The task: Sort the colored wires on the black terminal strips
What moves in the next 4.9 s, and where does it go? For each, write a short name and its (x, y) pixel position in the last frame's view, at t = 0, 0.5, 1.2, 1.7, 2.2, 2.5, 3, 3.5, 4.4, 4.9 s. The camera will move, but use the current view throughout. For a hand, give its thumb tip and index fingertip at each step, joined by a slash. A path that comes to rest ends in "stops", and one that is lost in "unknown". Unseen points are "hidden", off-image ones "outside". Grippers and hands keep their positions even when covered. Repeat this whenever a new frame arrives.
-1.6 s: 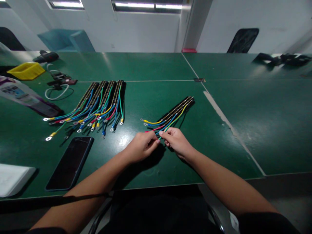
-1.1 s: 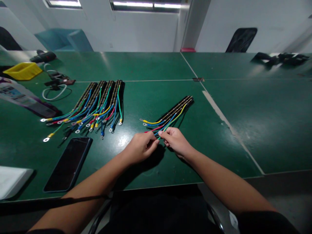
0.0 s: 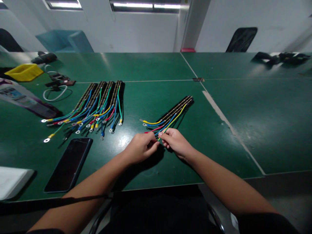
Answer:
left hand: (158, 144)/(155, 144) (157, 144)/(154, 146) (157, 143)/(154, 146) (158, 144)/(154, 146) (157, 144)/(154, 146) (157, 143)/(154, 146) (157, 143)/(154, 146) (157, 142)/(154, 145) (160, 139)/(162, 145) (160, 141)/(160, 146)

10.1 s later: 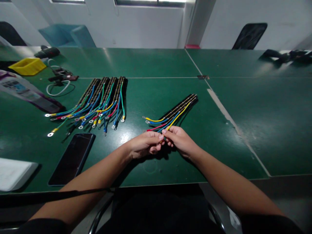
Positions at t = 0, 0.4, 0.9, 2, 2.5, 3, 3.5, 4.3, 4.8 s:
left hand: (165, 137)/(162, 143) (165, 138)/(161, 144) (165, 138)/(163, 144) (165, 137)/(161, 144) (165, 137)/(162, 144) (165, 138)/(164, 144) (165, 144)/(159, 142) (161, 143)/(159, 144) (160, 142)/(158, 144)

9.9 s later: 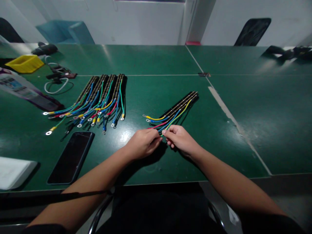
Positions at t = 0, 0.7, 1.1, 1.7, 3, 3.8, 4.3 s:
left hand: (160, 140)/(157, 141) (161, 141)/(158, 142) (162, 141)/(158, 142) (162, 139)/(158, 142) (166, 143)/(163, 142) (164, 141)/(162, 141) (165, 139)/(163, 139)

